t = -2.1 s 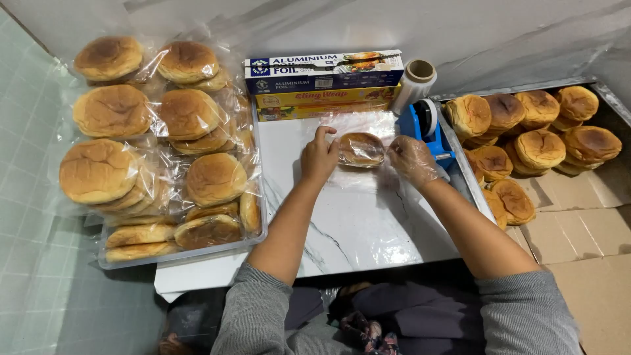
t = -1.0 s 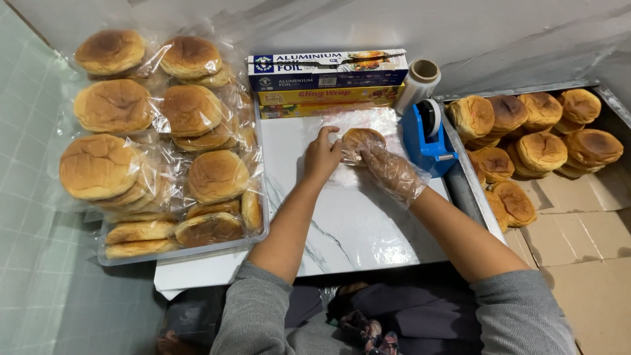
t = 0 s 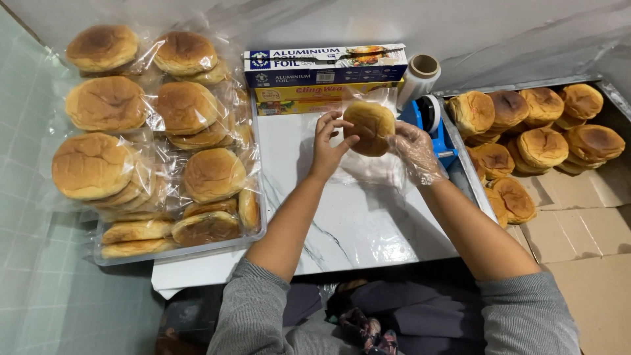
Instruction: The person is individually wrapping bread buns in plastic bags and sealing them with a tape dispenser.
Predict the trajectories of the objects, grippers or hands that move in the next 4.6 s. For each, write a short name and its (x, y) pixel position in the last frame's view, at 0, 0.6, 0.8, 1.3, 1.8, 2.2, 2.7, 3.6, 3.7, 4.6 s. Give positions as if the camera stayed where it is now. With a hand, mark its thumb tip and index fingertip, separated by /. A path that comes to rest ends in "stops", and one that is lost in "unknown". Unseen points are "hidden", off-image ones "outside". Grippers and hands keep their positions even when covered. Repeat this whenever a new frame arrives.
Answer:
bun in clear plastic bag: (369, 128) (363, 146) (369, 154) (370, 160) (367, 153) (364, 139) (351, 153) (74, 30) (85, 31) (87, 31)
left hand: (359, 137)/(351, 126) (364, 150)/(361, 134) (372, 158)/(370, 140) (373, 170)/(376, 131) (370, 156)/(366, 122) (365, 139)/(350, 123) (348, 152)/(339, 145) (51, 16)/(30, 4) (74, 27)/(55, 12) (118, 39)/(76, 17)
right hand: (386, 136)/(386, 124) (374, 139)/(377, 129) (391, 130)/(393, 126) (386, 134)/(388, 127) (415, 112)/(419, 105) (428, 128)/(422, 108) (424, 130)/(430, 106) stops

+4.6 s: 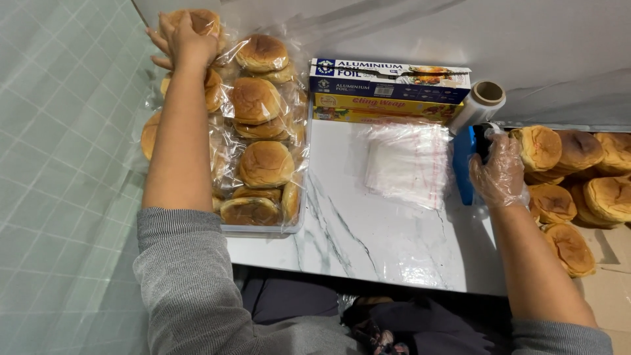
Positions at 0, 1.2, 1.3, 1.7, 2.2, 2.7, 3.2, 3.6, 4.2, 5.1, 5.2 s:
clear plastic bag: hidden hidden hidden (412, 165) (417, 164) (423, 156) (424, 164) (422, 163) (421, 162) (429, 150) (427, 150)
left hand: (216, 36)/(187, 15) (429, 173)/(443, 168) (424, 168)/(436, 156) (413, 172)/(417, 155) (411, 155)/(421, 134) (414, 152)/(412, 132) (418, 156)/(414, 154) (417, 157)/(401, 165) (412, 151)/(405, 152) (417, 156)/(404, 167) (419, 159)/(408, 161)
right hand: (478, 157)/(491, 136) (479, 158)/(493, 140) (479, 158)/(492, 141) (477, 158)/(492, 140) (453, 149)/(448, 145) (457, 152)/(464, 138) (443, 156)/(444, 151) (447, 156)/(436, 153) (467, 146)/(443, 137) (490, 141)/(474, 116) (493, 142)/(475, 117)

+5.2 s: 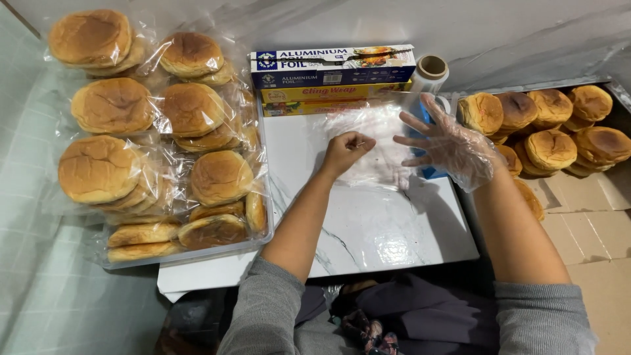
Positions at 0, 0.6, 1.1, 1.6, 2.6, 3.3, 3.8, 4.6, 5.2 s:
golden bread bun: (527, 200) (527, 200) (524, 204) (522, 208) (535, 199) (555, 134) (455, 122) (407, 147) (389, 154)
clear plastic bag: (383, 133) (378, 137) (376, 134) (373, 120) (370, 117) (376, 121) (377, 131) (388, 150) (389, 157)
left hand: (377, 144)/(366, 147) (373, 141)/(368, 128) (365, 138)/(359, 130) (358, 131)/(350, 126) (355, 130)/(347, 124) (360, 133)/(352, 126) (368, 140)/(362, 132) (385, 152)/(380, 136) (389, 160)/(383, 141)
right hand: (443, 119)/(422, 95) (416, 152)/(399, 119) (456, 118)/(448, 90) (506, 185)/(548, 186) (516, 197)/(550, 183) (553, 134)/(569, 117) (465, 121)/(464, 102) (410, 147)/(415, 129) (402, 159)/(410, 137)

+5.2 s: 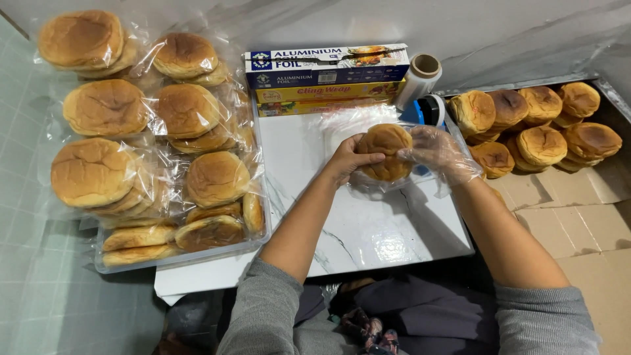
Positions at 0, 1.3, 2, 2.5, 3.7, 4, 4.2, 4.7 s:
golden bread bun: (385, 152) (390, 138) (374, 152) (381, 151) (373, 135) (369, 141) stops
clear plastic bag: (385, 155) (390, 135) (374, 144) (380, 144) (373, 133) (369, 141) stops
left hand: (385, 157)/(379, 139) (358, 131)/(369, 124) (353, 118)/(364, 121) (349, 118)/(356, 122) (355, 127)/(350, 133) (344, 123)/(345, 134) (340, 126)/(340, 137) (340, 142)/(337, 143)
right hand: (398, 157)/(406, 135) (400, 130)/(409, 113) (403, 127)/(404, 126) (413, 125)/(409, 126) (401, 133)/(399, 134) (396, 140)/(396, 138) (396, 146)/(394, 142) (399, 153)/(402, 144)

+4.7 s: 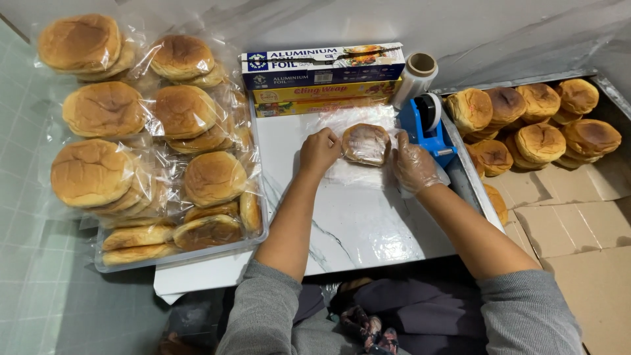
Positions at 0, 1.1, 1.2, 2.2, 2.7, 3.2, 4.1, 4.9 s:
golden bread bun: (366, 145) (379, 121) (386, 119) (357, 131) (349, 127) (376, 151) (355, 126) (15, 104)
clear plastic bag: (366, 145) (379, 121) (386, 119) (357, 128) (349, 125) (376, 151) (356, 125) (21, 102)
left hand: (338, 143)/(335, 144) (346, 140)/(347, 126) (362, 146)/(358, 127) (356, 133)/(351, 124) (346, 125)/(341, 120) (375, 159)/(372, 125) (349, 123)/(340, 125) outside/(5, 106)
right hand: (397, 152)/(400, 144) (379, 137)/(384, 122) (388, 125)/(395, 116) (362, 160)/(366, 150) (371, 170)/(372, 166) (397, 122)/(402, 119) (371, 160)/(376, 162) (364, 167)/(363, 158)

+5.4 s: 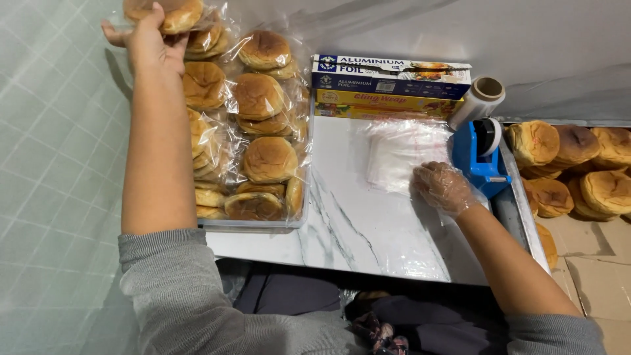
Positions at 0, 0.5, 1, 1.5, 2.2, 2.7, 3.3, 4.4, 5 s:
golden bread bun: (164, 12) (186, 19) (188, 21) (182, 22) stops
clear plastic bag: (164, 14) (186, 20) (188, 23) (182, 24) stops
left hand: (160, 10)/(108, 22) (190, 16)/(111, 13) (188, 9)/outside (312, 127)/(294, 86) (405, 172)/(410, 155) (405, 155)/(414, 145) (405, 147)/(375, 120) (410, 155)/(402, 159) (416, 163)/(411, 158)
right hand: (418, 184)/(415, 172) (420, 185)/(415, 170) (418, 185)/(415, 169) (417, 186)/(423, 179) (425, 188)/(429, 182) (440, 158)/(440, 154) (442, 151)/(442, 145) (453, 147)/(448, 150) (446, 154)/(446, 157)

